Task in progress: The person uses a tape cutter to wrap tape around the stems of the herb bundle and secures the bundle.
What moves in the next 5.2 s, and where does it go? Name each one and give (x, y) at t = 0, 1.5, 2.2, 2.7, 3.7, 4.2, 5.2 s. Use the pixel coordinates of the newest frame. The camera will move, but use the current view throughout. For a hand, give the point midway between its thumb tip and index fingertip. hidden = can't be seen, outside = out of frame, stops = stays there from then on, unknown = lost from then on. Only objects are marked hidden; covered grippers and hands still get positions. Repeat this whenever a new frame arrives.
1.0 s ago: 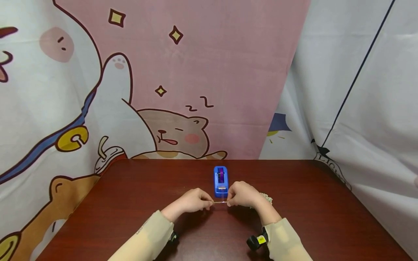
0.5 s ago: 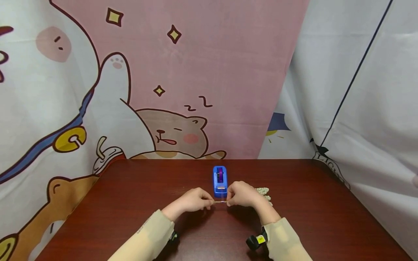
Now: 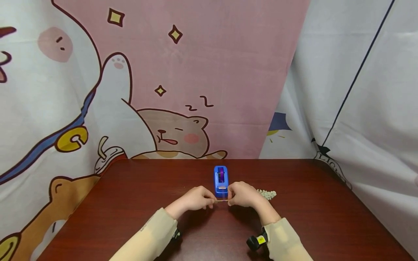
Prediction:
left hand: (219, 203) (218, 201) (218, 202) (218, 199) (218, 198) (218, 199) (216, 189)

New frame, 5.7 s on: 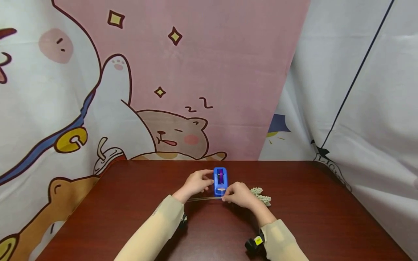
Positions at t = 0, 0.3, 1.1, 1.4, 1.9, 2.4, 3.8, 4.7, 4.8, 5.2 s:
left hand: (218, 177) (220, 176) (221, 175) (221, 175) (221, 175) (221, 175) (217, 192) stops
right hand: (228, 201) (228, 201) (228, 201) (228, 202) (228, 203) (228, 203) (231, 193) stops

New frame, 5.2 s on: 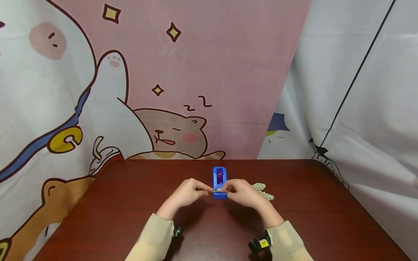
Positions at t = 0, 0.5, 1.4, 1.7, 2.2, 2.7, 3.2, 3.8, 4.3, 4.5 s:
herb bundle with pale flower heads: (225, 191) (225, 190) (225, 190) (225, 190) (225, 190) (225, 190) (227, 190) (229, 192) (231, 195) (231, 198)
left hand: (215, 192) (216, 192) (215, 191) (215, 191) (216, 192) (216, 191) (217, 191) (210, 193) (207, 197) (207, 203)
right hand: (230, 194) (229, 193) (229, 188) (228, 190) (229, 195) (228, 192) (230, 192) (236, 194) (238, 197) (238, 200)

